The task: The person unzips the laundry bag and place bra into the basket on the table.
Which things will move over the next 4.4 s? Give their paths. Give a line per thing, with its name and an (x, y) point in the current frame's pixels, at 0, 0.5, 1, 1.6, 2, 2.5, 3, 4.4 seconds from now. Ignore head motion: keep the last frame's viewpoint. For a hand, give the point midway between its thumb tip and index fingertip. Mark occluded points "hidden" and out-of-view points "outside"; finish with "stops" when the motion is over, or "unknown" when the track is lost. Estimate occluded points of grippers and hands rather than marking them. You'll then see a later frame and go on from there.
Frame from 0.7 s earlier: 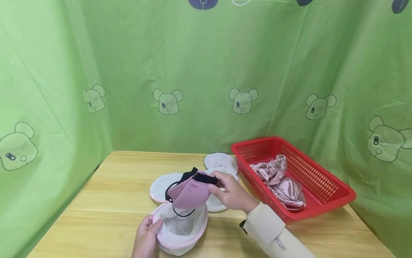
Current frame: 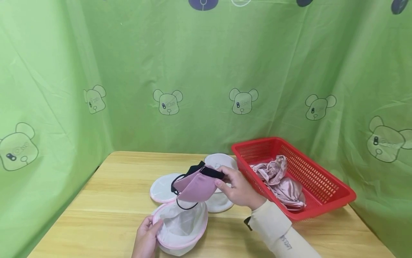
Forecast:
purple bra with black straps: (196, 186) (203, 180) (210, 174) (220, 167) (227, 163) (234, 159) (244, 155) (270, 148)
right hand: (224, 179) (230, 175) (238, 171) (248, 167) (255, 163) (263, 161) (270, 158) (297, 154)

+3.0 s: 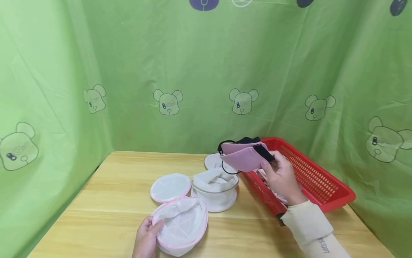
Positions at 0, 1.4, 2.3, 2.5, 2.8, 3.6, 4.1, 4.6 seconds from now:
purple bra with black straps: (244, 155) (270, 148) (284, 152) (285, 154) (288, 157) (293, 170) (288, 185) hidden
left hand: (174, 217) (174, 217) (174, 216) (173, 216) (171, 215) (166, 213) (166, 212) unknown
right hand: (270, 157) (297, 154) (310, 160) (312, 162) (313, 166) (312, 180) (305, 190) unknown

